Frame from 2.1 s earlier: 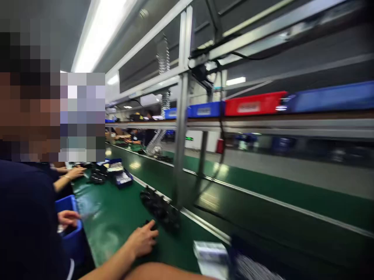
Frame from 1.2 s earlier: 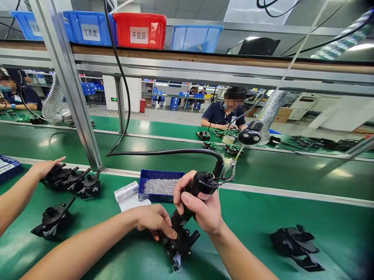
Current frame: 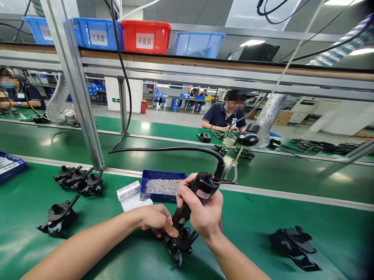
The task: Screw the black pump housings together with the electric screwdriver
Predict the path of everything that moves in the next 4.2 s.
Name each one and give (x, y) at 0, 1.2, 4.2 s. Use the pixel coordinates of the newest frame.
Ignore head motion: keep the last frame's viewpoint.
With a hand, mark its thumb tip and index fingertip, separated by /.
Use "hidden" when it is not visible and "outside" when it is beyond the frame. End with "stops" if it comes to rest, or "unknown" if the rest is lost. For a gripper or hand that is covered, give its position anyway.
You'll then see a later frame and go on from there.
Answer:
left hand: (183, 241)/(170, 232) (182, 243)/(170, 232) (186, 219)/(178, 220)

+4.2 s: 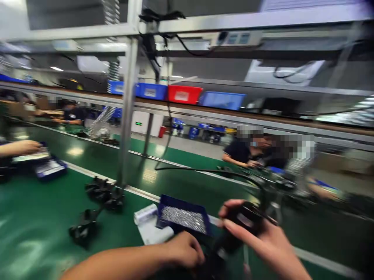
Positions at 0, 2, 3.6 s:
black electric screwdriver: hidden (240, 231) (232, 224)

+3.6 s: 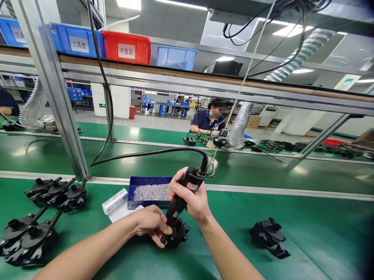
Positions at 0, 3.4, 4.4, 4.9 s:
black electric screwdriver: (184, 194) (180, 186) (183, 200) (183, 200)
black pump housing: (176, 233) hidden (164, 244) (163, 245)
left hand: (174, 235)/(166, 231) (166, 189)/(163, 187) (163, 233)/(162, 232) (173, 252)/(164, 238)
right hand: (172, 184)/(176, 181) (160, 194)/(164, 178) (173, 193)/(177, 188) (172, 194)/(175, 188)

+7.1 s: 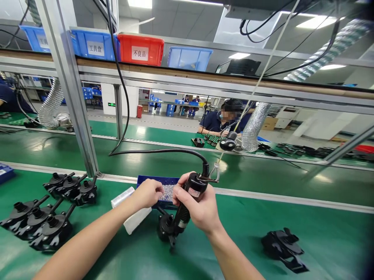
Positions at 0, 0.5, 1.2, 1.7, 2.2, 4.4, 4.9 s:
black electric screwdriver: (188, 202) (196, 200) (193, 197) (192, 197) (192, 198) (201, 189) (214, 201)
black pump housing: (167, 229) (167, 229) (167, 229) (168, 231) (162, 227) hidden (184, 235)
left hand: (161, 196)/(163, 200) (155, 198)/(156, 199) (157, 227)/(155, 228) (162, 230)/(161, 232) (172, 237)/(158, 229) unknown
right hand: (175, 187)/(179, 186) (179, 187)/(184, 189) (183, 183)/(187, 184) (181, 184)/(186, 185) (180, 186)/(186, 186) (182, 185)/(185, 171) (200, 187)/(203, 184)

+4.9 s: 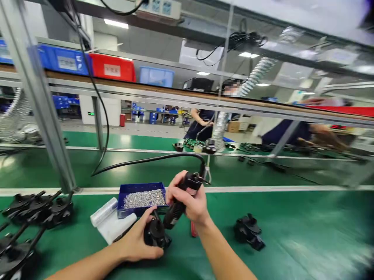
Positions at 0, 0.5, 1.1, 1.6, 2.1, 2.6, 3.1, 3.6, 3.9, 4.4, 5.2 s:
black electric screwdriver: (183, 199) (178, 197) (176, 198) (172, 203) (161, 207) (161, 207) (169, 206) (169, 205) (171, 208) (169, 207) (164, 195)
black pump housing: (157, 234) (156, 235) (157, 236) (158, 241) (159, 244) (159, 243) (155, 236) (154, 233) (155, 233) (156, 239) (158, 239)
left hand: (160, 256)/(157, 208) (159, 260)/(159, 211) (159, 261)/(160, 213) (162, 279)/(163, 215) (163, 267)/(167, 225) (164, 267)/(164, 239) (162, 264)/(161, 213) (160, 261)/(159, 212) (160, 261)/(159, 213) (165, 268)/(160, 219) (169, 262)/(163, 221)
right hand: (171, 188)/(175, 185) (168, 184)/(172, 183) (164, 196)/(169, 191) (165, 193)/(170, 191) (146, 203)/(154, 203) (149, 206)/(155, 203) (160, 198)/(165, 196) (161, 205)/(166, 200) (158, 214)/(163, 208) (160, 203)/(163, 198) (153, 195)/(156, 190)

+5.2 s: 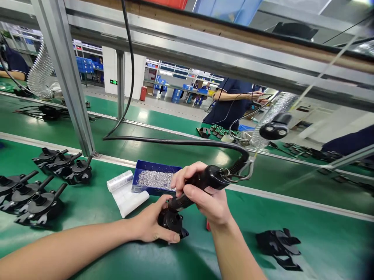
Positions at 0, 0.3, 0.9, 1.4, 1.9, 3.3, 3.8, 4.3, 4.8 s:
black electric screwdriver: (198, 187) (199, 188) (198, 191) (211, 195) (270, 197) (285, 198) (314, 207) (354, 219) (361, 226)
black pump housing: (171, 222) (172, 224) (172, 227) (173, 229) (172, 223) (178, 223) (208, 227) stops
black pump housing: (41, 208) (41, 208) (41, 208) (41, 208) (41, 208) (41, 208) (41, 208) (42, 224) (172, 234)
left hand: (180, 246)/(178, 204) (182, 248)/(180, 209) (182, 248)/(180, 211) (176, 257)/(175, 202) (180, 239)/(170, 208) (174, 239)/(175, 205) (156, 255)/(166, 246) (37, 217)/(37, 221) (161, 213)/(166, 216)
right hand: (182, 184)/(186, 178) (181, 185)/(190, 183) (182, 188)/(188, 183) (200, 177)/(207, 177) (263, 179)/(273, 179) (275, 178)/(287, 180) unknown

